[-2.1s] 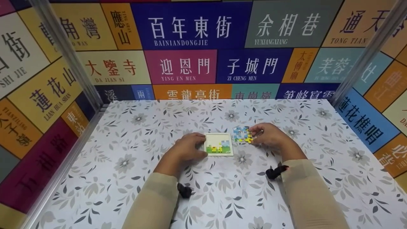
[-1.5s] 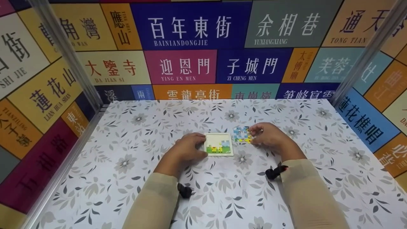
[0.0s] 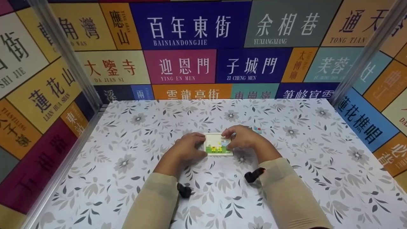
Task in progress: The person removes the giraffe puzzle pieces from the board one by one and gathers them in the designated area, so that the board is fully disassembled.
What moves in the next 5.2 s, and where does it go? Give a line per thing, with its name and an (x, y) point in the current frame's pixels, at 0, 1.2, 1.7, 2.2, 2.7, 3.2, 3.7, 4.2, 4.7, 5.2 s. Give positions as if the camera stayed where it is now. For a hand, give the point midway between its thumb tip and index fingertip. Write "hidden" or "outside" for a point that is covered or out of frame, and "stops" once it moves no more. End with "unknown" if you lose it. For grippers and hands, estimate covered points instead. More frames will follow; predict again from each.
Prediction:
light blue puzzle piece: (225, 143) (224, 142) (226, 139) (238, 133) (257, 133) (259, 136) (258, 138) stops
right hand: (228, 139) (228, 141) (229, 137) (242, 130) (261, 130) (264, 133) (263, 134) (264, 132) (245, 128) (218, 130)

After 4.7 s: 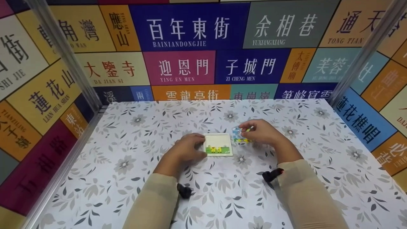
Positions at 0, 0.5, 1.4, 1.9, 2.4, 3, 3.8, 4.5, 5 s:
green and yellow corner puzzle piece: (209, 149) (209, 149) (209, 149) (209, 150) (209, 149) (209, 149) (209, 149) (229, 139) (238, 143)
right hand: (244, 128) (217, 130) (214, 143) (215, 147) (216, 147) (215, 147) (216, 146) (234, 136) (244, 140)

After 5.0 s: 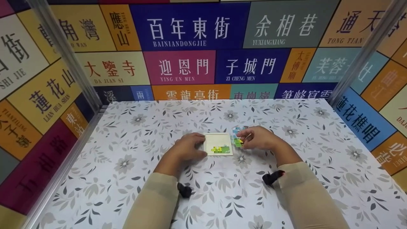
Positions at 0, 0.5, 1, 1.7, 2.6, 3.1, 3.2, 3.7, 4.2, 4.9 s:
yellow and green giraffe legs puzzle piece: (218, 149) (218, 149) (218, 149) (218, 149) (217, 150) (217, 150) (217, 150) (217, 150) (221, 144) (241, 140)
right hand: (244, 139) (243, 143) (243, 142) (222, 142) (221, 148) (221, 149) (221, 149) (221, 148) (225, 142) (245, 137)

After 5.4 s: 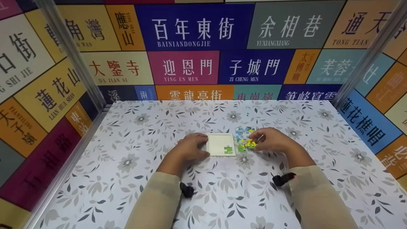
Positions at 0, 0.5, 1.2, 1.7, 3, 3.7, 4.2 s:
green corner puzzle piece: (228, 150) (228, 150) (228, 150) (228, 150) (228, 149) (228, 149) (237, 143)
right hand: (255, 141) (257, 144) (246, 139) (230, 139) (233, 147) (233, 146) (241, 141)

